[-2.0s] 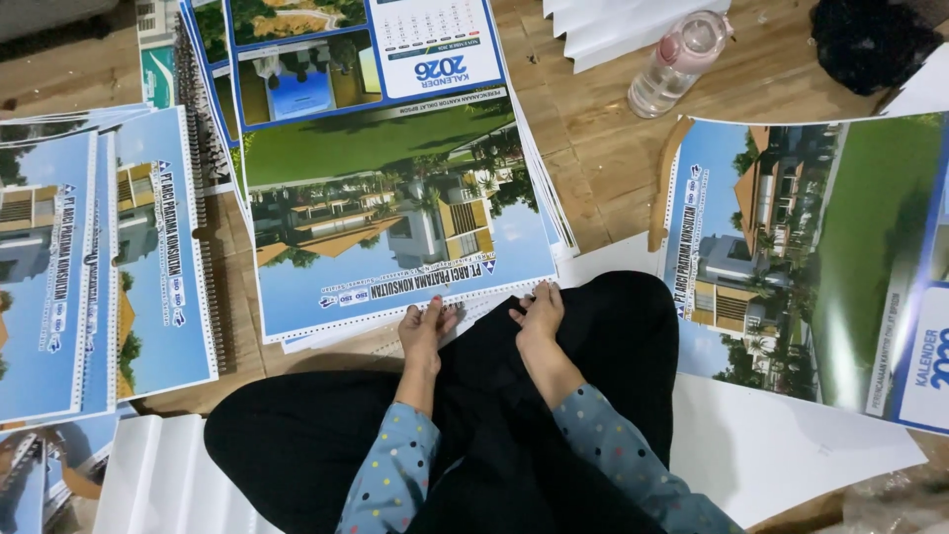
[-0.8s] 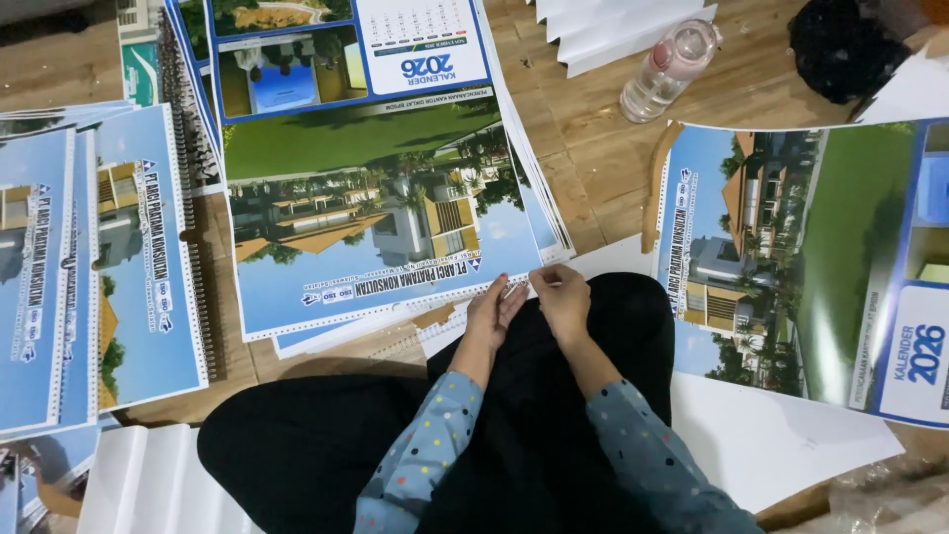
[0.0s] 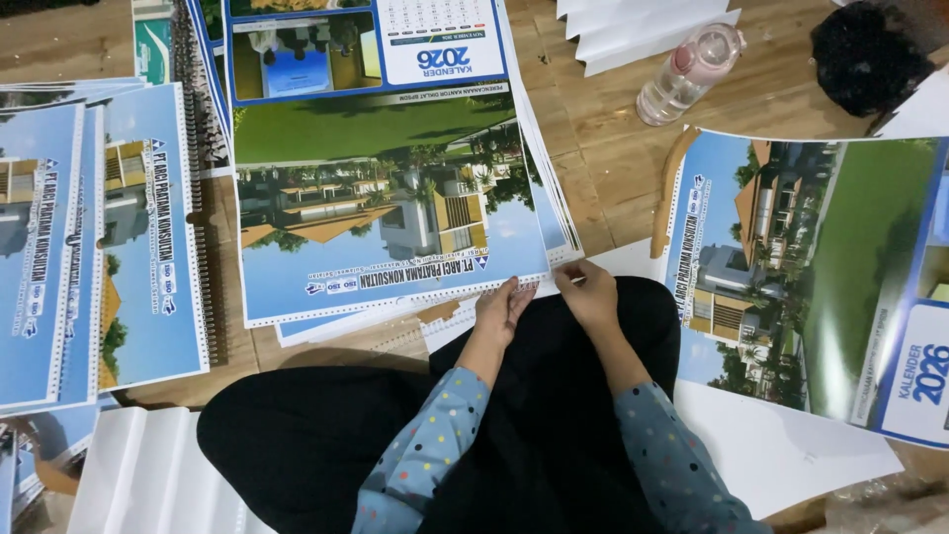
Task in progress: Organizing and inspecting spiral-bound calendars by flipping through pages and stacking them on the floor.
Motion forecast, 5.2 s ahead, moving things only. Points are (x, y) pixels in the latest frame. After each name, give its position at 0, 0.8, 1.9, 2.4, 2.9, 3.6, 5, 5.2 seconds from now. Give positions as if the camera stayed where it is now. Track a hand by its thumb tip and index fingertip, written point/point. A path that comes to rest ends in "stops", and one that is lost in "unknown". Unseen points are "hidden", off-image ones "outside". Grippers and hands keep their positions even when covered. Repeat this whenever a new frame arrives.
left hand: (516, 274)/(505, 283) (521, 275)/(514, 282) (518, 276)/(514, 287) (522, 278)/(516, 288) (523, 274)/(516, 284) (520, 274)/(503, 286) (531, 270)/(528, 276) (529, 271)/(526, 280)

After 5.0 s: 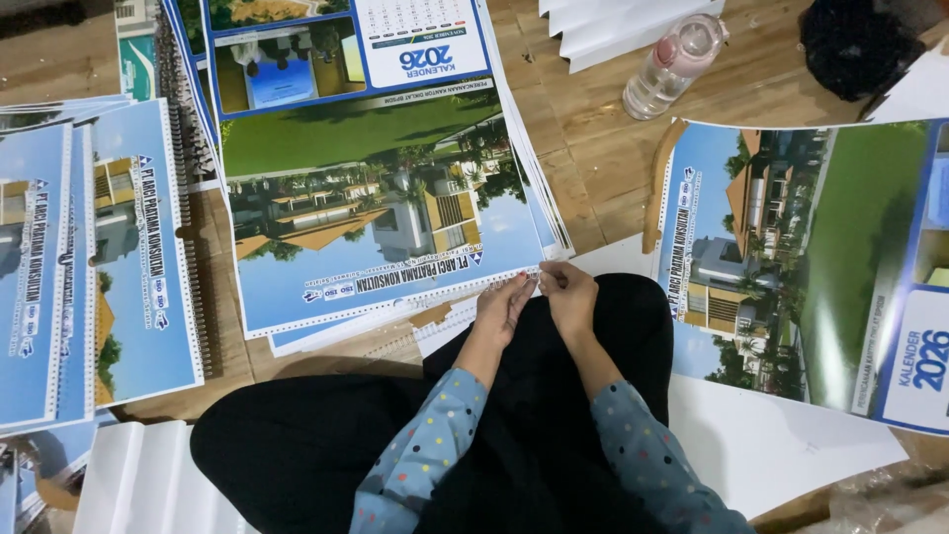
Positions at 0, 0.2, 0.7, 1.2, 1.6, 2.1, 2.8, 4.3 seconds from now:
2026 wall calendar: (366, 128) (365, 125) (363, 125) (361, 125) (368, 135) (371, 134) (411, 117) (402, 124)
white wire binding coil: hidden hidden hidden hidden hidden hidden (572, 245) (403, 343)
left hand: (523, 269)/(521, 275) (522, 270)/(519, 279) (515, 270)/(515, 281) (487, 277)/(488, 291) (457, 283)/(460, 299) (424, 299)/(425, 309) (420, 348)/(414, 332) (425, 343)/(424, 345)
right hand: (544, 275)/(544, 268) (545, 276)/(544, 270) (539, 284)/(531, 275) (517, 272)/(520, 279) (516, 270)/(524, 281) (505, 276)/(510, 285) (589, 227)/(609, 221) (439, 319)/(445, 333)

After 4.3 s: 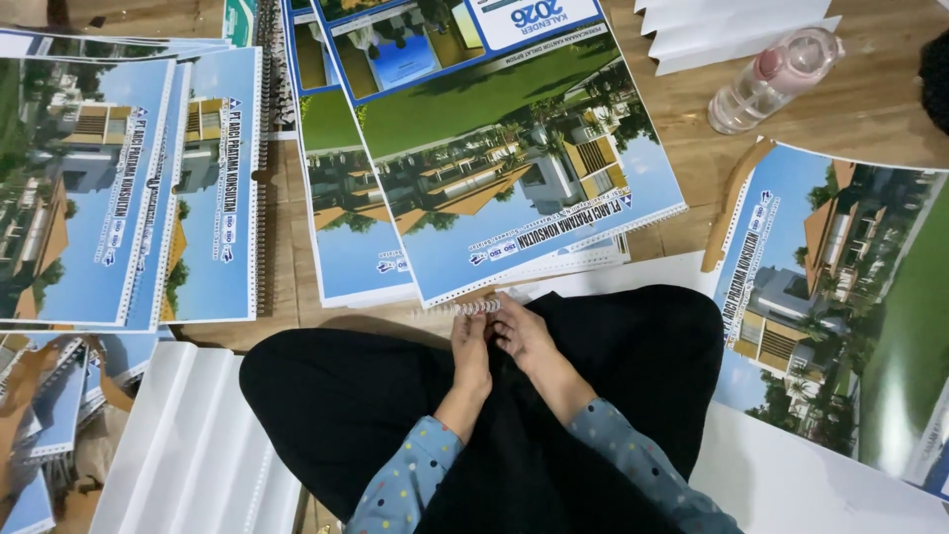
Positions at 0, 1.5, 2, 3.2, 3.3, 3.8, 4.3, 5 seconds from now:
2026 wall calendar: (492, 98) (488, 104) (483, 111) (482, 110) (484, 109) (485, 109) (483, 116) (486, 117)
white wire binding coil: (460, 309) (466, 295) (460, 299) (461, 299) (460, 299) (463, 296) (470, 298) (480, 297)
left hand: (481, 311)/(480, 313) (446, 292)/(448, 306) (435, 298)/(439, 314) (444, 298)/(434, 307) (437, 299)/(433, 308) (421, 303)/(423, 311) (427, 305)/(418, 312) (384, 283)/(414, 291)
right hand: (497, 291)/(499, 307) (510, 280)/(510, 288) (499, 288)/(501, 292) (502, 281)/(510, 292) (505, 280)/(512, 291) (506, 274)/(508, 285) (514, 277)/(522, 285) (573, 252)/(567, 270)

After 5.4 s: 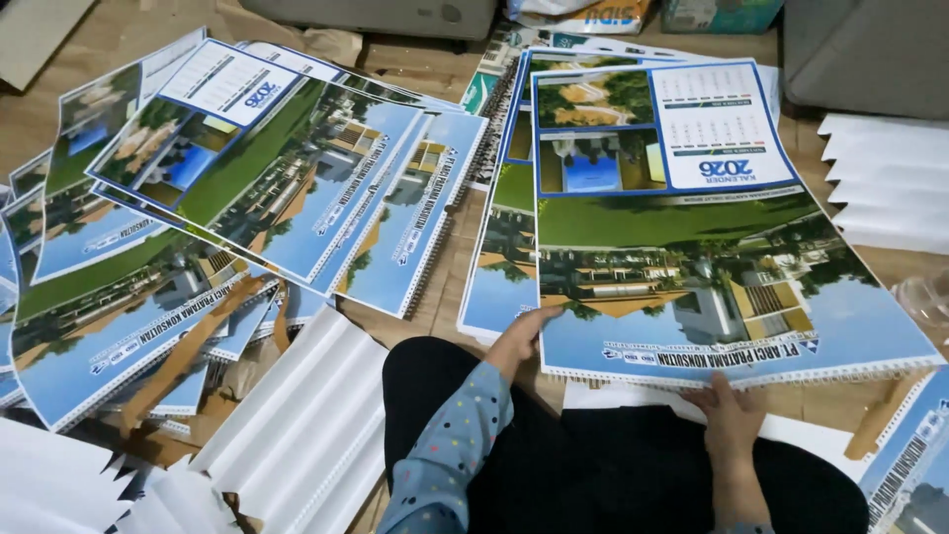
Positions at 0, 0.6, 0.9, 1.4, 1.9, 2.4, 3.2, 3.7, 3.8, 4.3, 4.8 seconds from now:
2026 wall calendar: (679, 223) (549, 178) (257, 106) (216, 140) (247, 173) stops
pleated white paper sheet: (297, 423) (297, 423) (297, 423) (297, 423) (297, 423) (297, 423) (336, 414) (315, 367) (388, 343) (647, 334) outside
white wire binding coil: (623, 380) (555, 420) (378, 249) (316, 219) (334, 213) hidden hidden hidden hidden hidden hidden
left hand: (557, 311)/(560, 318) (458, 343)/(450, 322) (281, 250)/(250, 236) (239, 228)/(218, 223) (249, 290)/(237, 291) (340, 400)/(326, 396) (393, 450)/(379, 430) (256, 417)/(260, 402) (343, 430)/(362, 410) (675, 391)/(680, 333) (598, 323)/(609, 325)
right hand: (721, 379)/(728, 368) (660, 349)/(673, 362) (512, 291)/(536, 219) (582, 443)/(581, 402) (568, 431)/(562, 397) (590, 460)/(587, 435) (606, 455)/(592, 440) (647, 437)/(640, 402) (670, 444)/(677, 386) (850, 396)/(834, 375) outside

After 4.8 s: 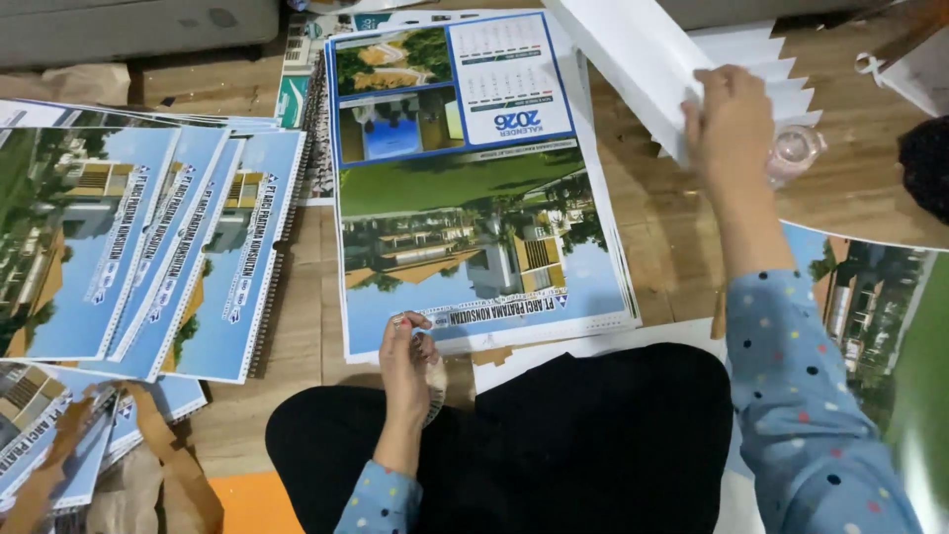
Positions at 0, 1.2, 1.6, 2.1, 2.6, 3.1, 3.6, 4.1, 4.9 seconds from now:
2026 wall calendar: (463, 181) (463, 181) (461, 177) (462, 176) (458, 181) (455, 215) (415, 113) (484, 168) (442, 155)
pleated white paper sheet: (638, 59) (643, 105) stops
white wire binding coil: (434, 378) (647, 259) (668, 264) stops
left hand: (405, 321)/(417, 319) (512, 332)/(509, 301) (489, 316)/(488, 311) (483, 307)/(485, 303) (413, 302)/(385, 290) (323, 289)/(316, 295) (329, 230)/(316, 223) (329, 212)/(313, 199) (328, 300)/(318, 281)
right hand: (686, 110)/(692, 78) (651, 284)/(666, 271) (652, 285)/(633, 284) (641, 274)/(593, 282) (577, 277)/(584, 252) (572, 249)/(587, 255) (581, 175)/(582, 176) (624, 209)/(626, 203) (605, 258)/(615, 231)

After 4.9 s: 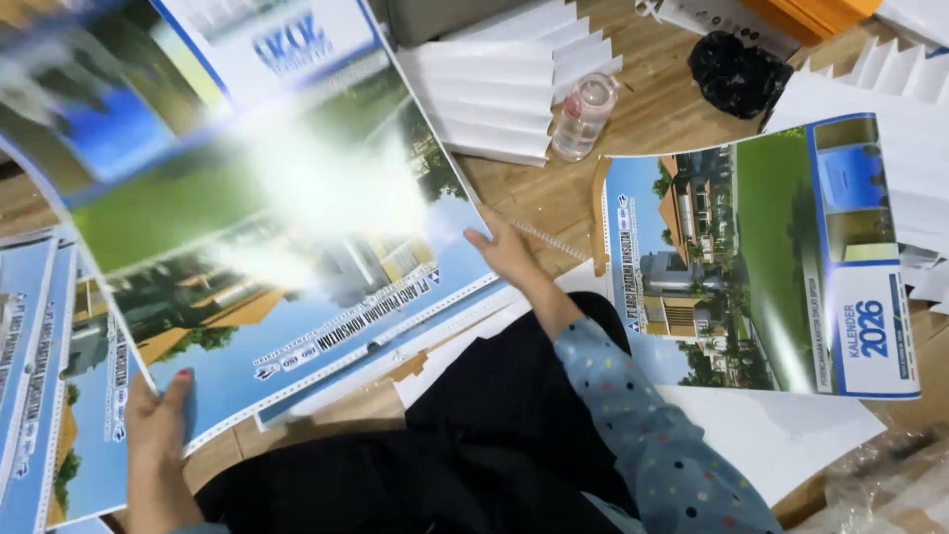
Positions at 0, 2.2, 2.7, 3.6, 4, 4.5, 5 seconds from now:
2026 wall calendar: (259, 185) (297, 202) (277, 203) (269, 216) (269, 216) (269, 216) (273, 224)
white wire binding coil: (552, 240) (552, 240) (510, 197) (405, 326) (435, 345) (393, 368) (402, 358)
left hand: (186, 381)/(168, 365) (225, 360)/(201, 361) (203, 362)/(174, 367) (414, 372)/(410, 355) (374, 390)/(396, 360) (399, 362)/(392, 358) (397, 353)/(395, 362)

